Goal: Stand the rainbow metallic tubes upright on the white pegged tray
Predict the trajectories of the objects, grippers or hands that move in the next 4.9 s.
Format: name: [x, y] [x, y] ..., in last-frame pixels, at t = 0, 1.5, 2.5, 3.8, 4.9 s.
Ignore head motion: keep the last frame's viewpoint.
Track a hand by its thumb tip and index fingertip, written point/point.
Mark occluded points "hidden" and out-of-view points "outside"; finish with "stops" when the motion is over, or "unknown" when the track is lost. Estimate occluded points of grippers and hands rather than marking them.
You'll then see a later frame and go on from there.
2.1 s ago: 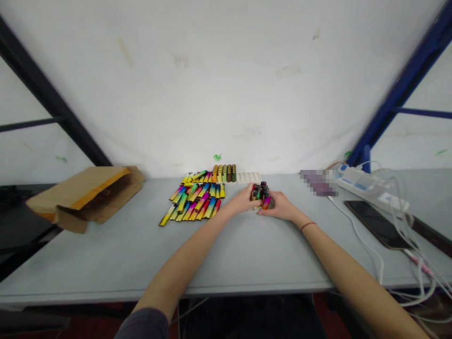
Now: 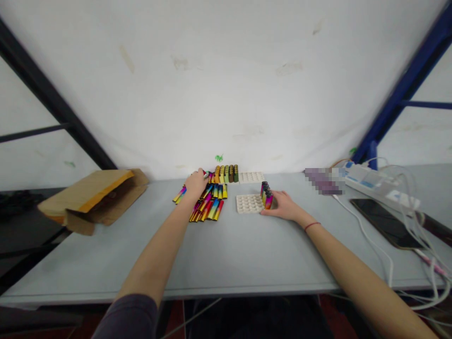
white pegged tray: [252, 203] [247, 200] [251, 212] [239, 228] [249, 238]
small bunch of rainbow metallic tubes: [268, 197] [267, 193] [261, 193] [262, 223] [257, 209]
magenta and gold metallic tube: hidden hidden [267, 193] [233, 192] [230, 191]
left hand: [208, 178]/[203, 174] [274, 204]/[267, 192] [265, 202]/[262, 190] [268, 237]/[266, 223] [265, 217]/[258, 206]
right hand: [260, 212]/[262, 196] [260, 212]/[263, 183] [263, 204]/[265, 204] [232, 193]/[234, 193] [254, 231]/[248, 202]

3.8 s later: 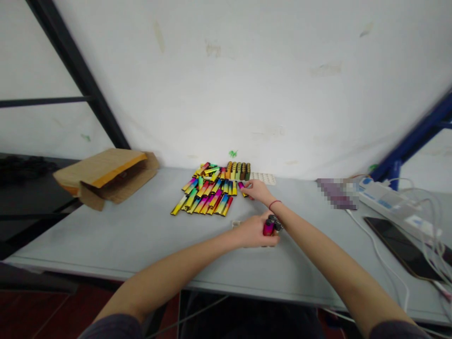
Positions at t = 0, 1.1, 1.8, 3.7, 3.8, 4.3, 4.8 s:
white pegged tray: [247, 227] [256, 239] [287, 219] [288, 181] stops
small bunch of rainbow metallic tubes: [270, 226] [268, 211] [249, 202] [200, 179] [200, 182] hidden hidden
left hand: [276, 241]/[276, 227] [277, 220]/[271, 208] [260, 205]/[252, 203] [210, 187]/[200, 181] [209, 193]/[199, 185] [211, 202]/[201, 191] [205, 196]/[203, 190]
right hand: [241, 190]/[243, 191] [263, 233]/[259, 203] [298, 230]/[290, 216] [225, 196]/[225, 192] [223, 202]/[224, 196] [215, 211]/[215, 208] [215, 214]/[214, 206]

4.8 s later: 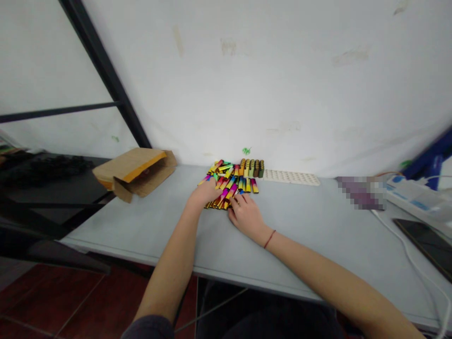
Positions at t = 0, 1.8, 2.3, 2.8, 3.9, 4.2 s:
left hand: [220, 191]/[217, 186] [219, 185]/[215, 186] [221, 177]/[221, 176] [285, 216]/[287, 210] [283, 223]/[283, 206] [282, 224]/[282, 209]

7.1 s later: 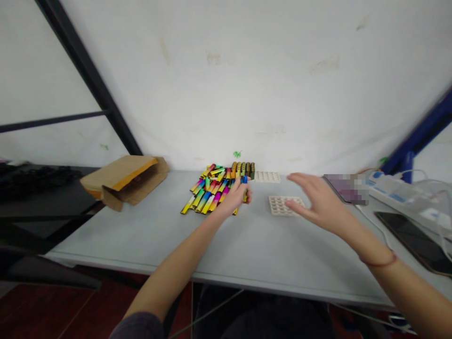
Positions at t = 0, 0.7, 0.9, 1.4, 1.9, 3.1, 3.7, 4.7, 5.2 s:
white pegged tray: [286, 205] [274, 205] [275, 206] [274, 208] [272, 208] [273, 209] stops
magenta and gold metallic tube: [245, 187] [245, 187] [245, 187] [245, 187] [245, 187] [245, 187] [252, 189] [260, 189] [259, 195]
blue and gold metallic tube: [244, 186] [239, 194] [239, 193] [241, 193] [280, 187] [286, 196] stops
left hand: [249, 184]/[248, 184] [234, 181]/[240, 196] [236, 181]/[241, 196] [238, 179]/[244, 194] [282, 184]/[282, 183] [274, 188]/[274, 187] [253, 193]/[251, 191] [259, 185]/[259, 186] [258, 184]/[264, 193]
right hand: [284, 208]/[285, 186] [271, 215]/[274, 196] [274, 218]/[278, 192] [288, 223]/[283, 200] [285, 224]/[281, 200] [284, 224]/[283, 199] [288, 220]/[284, 200] stops

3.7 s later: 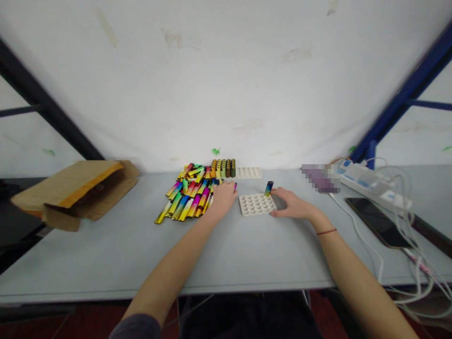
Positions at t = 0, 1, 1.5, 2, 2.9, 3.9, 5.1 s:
magenta and gold metallic tube: [234, 187] [241, 188] [240, 194] [238, 197] [236, 196] [237, 196] [255, 197]
blue and gold metallic tube: [268, 188] [269, 189] [268, 188] [268, 189] [268, 189] [268, 189] [259, 190]
left hand: [236, 191]/[233, 189] [240, 184]/[240, 184] [238, 183]/[245, 192] [237, 184]/[240, 202] [236, 185]/[237, 199] [233, 177]/[239, 197] [260, 201]/[259, 197]

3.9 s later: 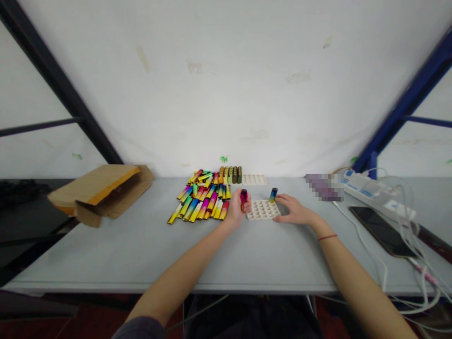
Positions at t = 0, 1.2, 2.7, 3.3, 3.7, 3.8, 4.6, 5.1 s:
magenta and gold metallic tube: [244, 200] [261, 202] [269, 199] [275, 197] [277, 197] [277, 196] [277, 196] [269, 198]
blue and gold metallic tube: [273, 195] [264, 196] [271, 193] [277, 191] [279, 190] [279, 190] [279, 190] [270, 192]
red and gold metallic tube: [225, 210] [225, 210] [226, 210] [238, 193] [237, 199] [238, 199] [237, 198] [246, 193]
left hand: [241, 183]/[246, 201] [265, 205]/[265, 202] [230, 208]/[222, 206] [242, 191]/[241, 192] [234, 184]/[240, 200] [235, 185]/[239, 200] [234, 186]/[238, 201] [248, 191]/[248, 190]
right hand: [273, 220]/[270, 201] [261, 226]/[260, 205] [267, 220]/[268, 203] [274, 217]/[274, 202] [275, 216]/[276, 203] [275, 215]/[276, 202] [274, 215]/[275, 201] [267, 220]/[268, 204]

